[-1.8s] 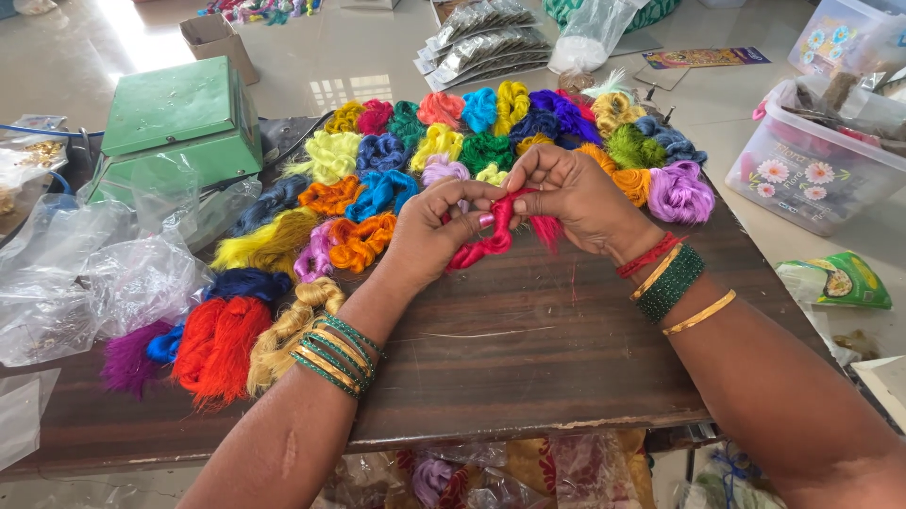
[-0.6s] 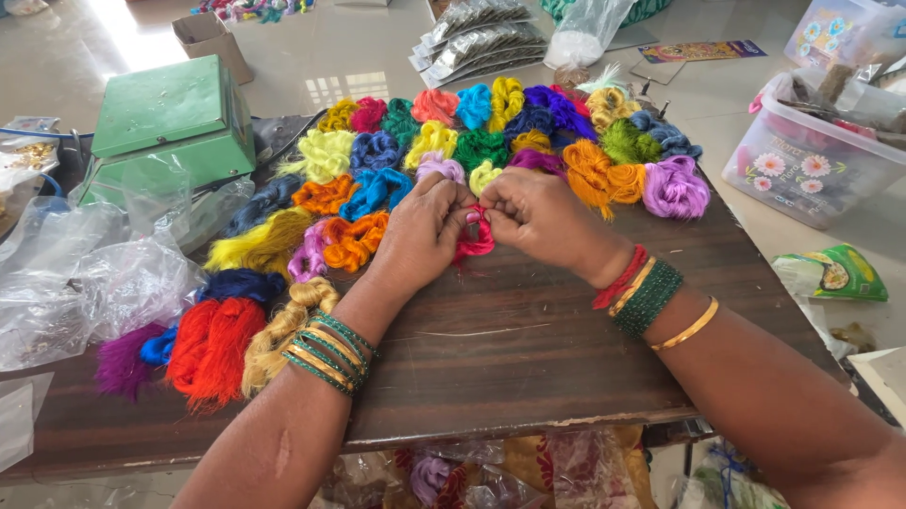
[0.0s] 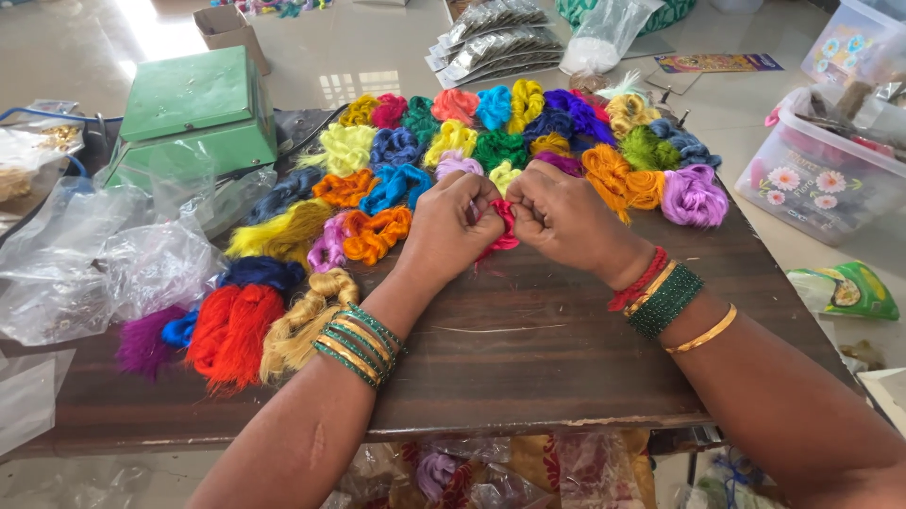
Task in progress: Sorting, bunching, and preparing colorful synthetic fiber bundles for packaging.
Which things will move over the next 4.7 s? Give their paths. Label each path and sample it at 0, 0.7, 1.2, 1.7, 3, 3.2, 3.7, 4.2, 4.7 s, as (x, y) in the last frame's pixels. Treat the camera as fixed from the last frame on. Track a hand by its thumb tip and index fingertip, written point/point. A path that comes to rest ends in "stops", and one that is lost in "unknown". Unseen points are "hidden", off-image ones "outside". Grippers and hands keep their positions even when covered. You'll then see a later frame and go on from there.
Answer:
pinkish-red fiber bundle: (504, 226) (501, 239) (491, 235) (494, 210) (486, 248) (495, 252) (578, 231) (513, 215) (503, 212)
left hand: (494, 212)/(490, 198) (497, 216)/(501, 211) (490, 215)/(489, 212) (481, 197)/(478, 196) (477, 193)/(471, 152) (456, 162)/(443, 134) (513, 259)/(524, 250) (508, 218)/(509, 223) (503, 209)/(499, 221)
right hand: (514, 212)/(516, 197) (522, 212)/(518, 198) (511, 211)/(499, 193) (524, 189)/(521, 189) (503, 260)/(484, 164) (497, 271)/(469, 211) (618, 218)/(602, 231) (517, 226)/(527, 211) (512, 210)/(512, 195)

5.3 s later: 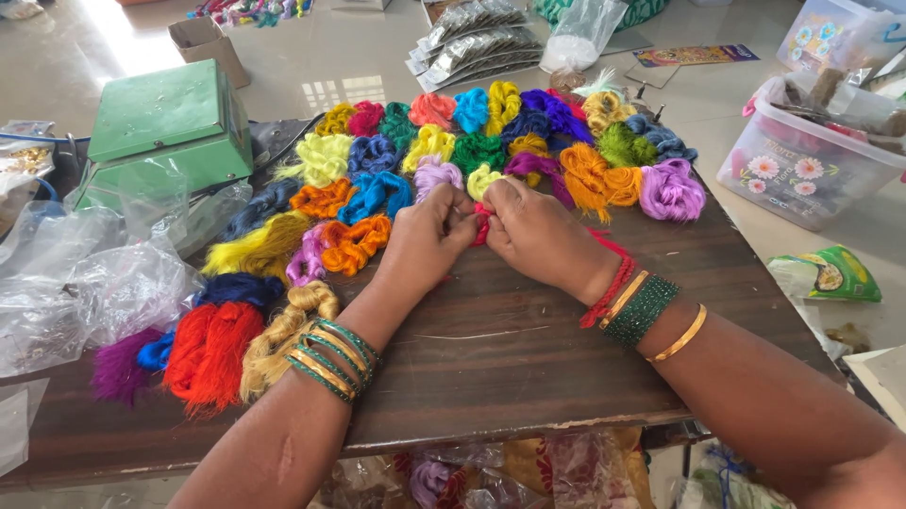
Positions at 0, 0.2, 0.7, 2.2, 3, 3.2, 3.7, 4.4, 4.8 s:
left hand: (477, 219)/(465, 212) (474, 221)/(465, 208) (468, 216)/(463, 211) (475, 221)/(482, 217) (461, 217)/(450, 213) (464, 218)/(451, 220) (460, 211)/(445, 219) (455, 207)/(453, 212) (450, 204)/(444, 207)
right hand: (492, 219)/(494, 199) (487, 220)/(490, 199) (483, 221)/(485, 203) (491, 228)/(486, 214) (471, 225)/(474, 210) (477, 227)/(476, 211) (490, 203)/(482, 198) (502, 196)/(503, 195) (489, 209)/(485, 201)

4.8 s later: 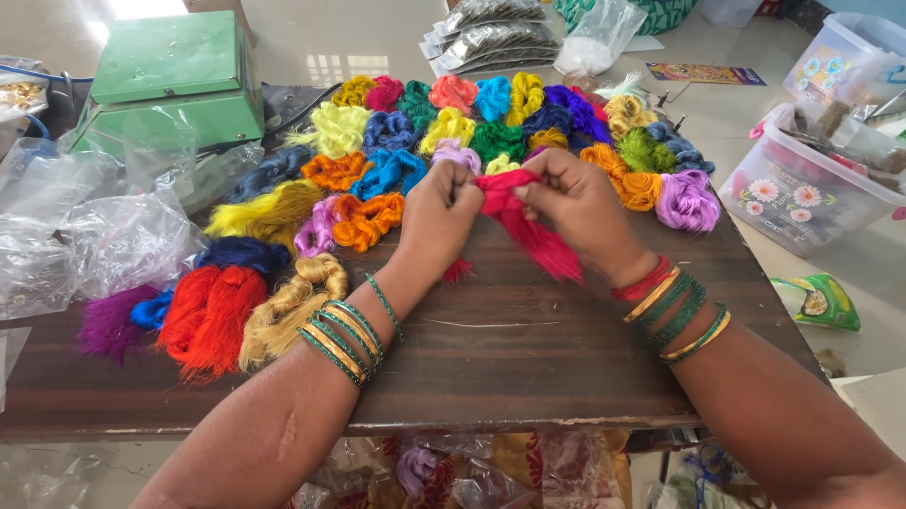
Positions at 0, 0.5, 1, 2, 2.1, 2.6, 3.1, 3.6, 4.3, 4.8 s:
pinkish-red fiber bundle: (510, 205) (501, 213) (641, 184) (596, 328) (570, 328) (547, 319) (565, 341) (540, 329) (560, 329) (651, 324)
left hand: (477, 186)/(470, 188) (468, 183)/(467, 184) (472, 162)/(466, 158) (433, 338)/(440, 325) (436, 341)/(445, 329) (424, 342)/(428, 332) (431, 342)/(437, 318) (417, 332)/(423, 316) (473, 337)/(484, 315) (525, 352)/(533, 330)
right hand: (518, 194)/(516, 186) (546, 236)/(539, 234) (831, 192)/(803, 203) (784, 296)/(757, 245) (636, 305)/(598, 236) (627, 319)/(599, 297) (666, 305)/(652, 264) (657, 306)/(635, 285) (538, 344)/(518, 247) (735, 303)/(714, 268)

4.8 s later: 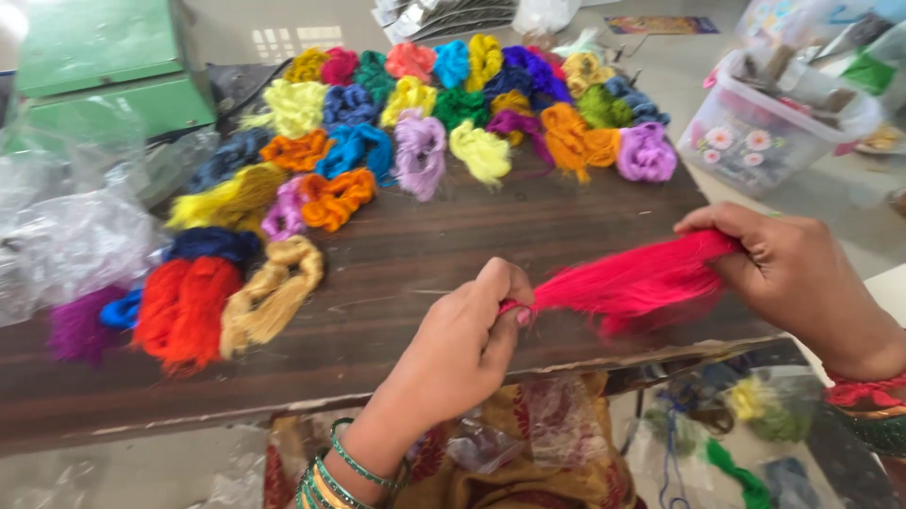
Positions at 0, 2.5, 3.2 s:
pinkish-red fiber bundle: (630, 279) (475, 71) (642, 150)
left hand: (511, 316)/(517, 294) outside (503, 2)/(495, 7)
right hand: (710, 250)/(689, 218) (581, 271)/(600, 198) (653, 140)/(621, 111)

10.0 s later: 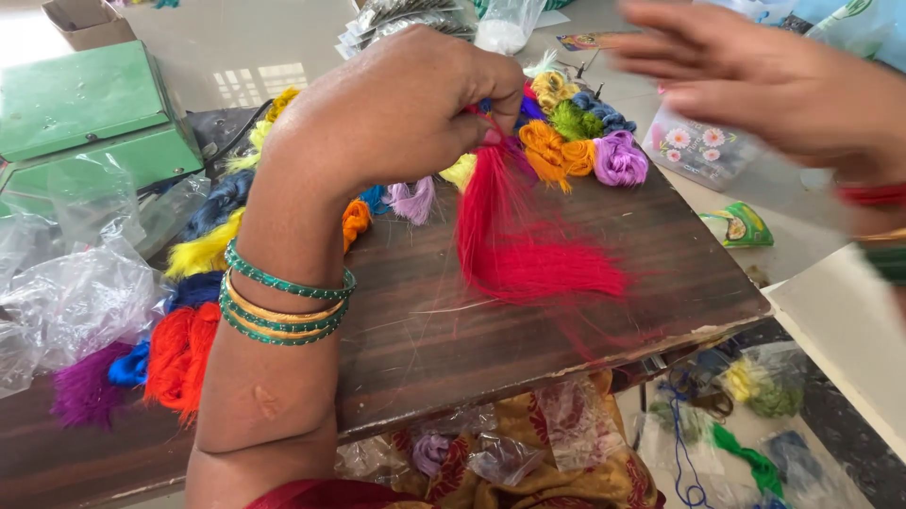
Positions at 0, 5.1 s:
right hand: (670, 136)/(633, 34) (535, 247)/(534, 192)

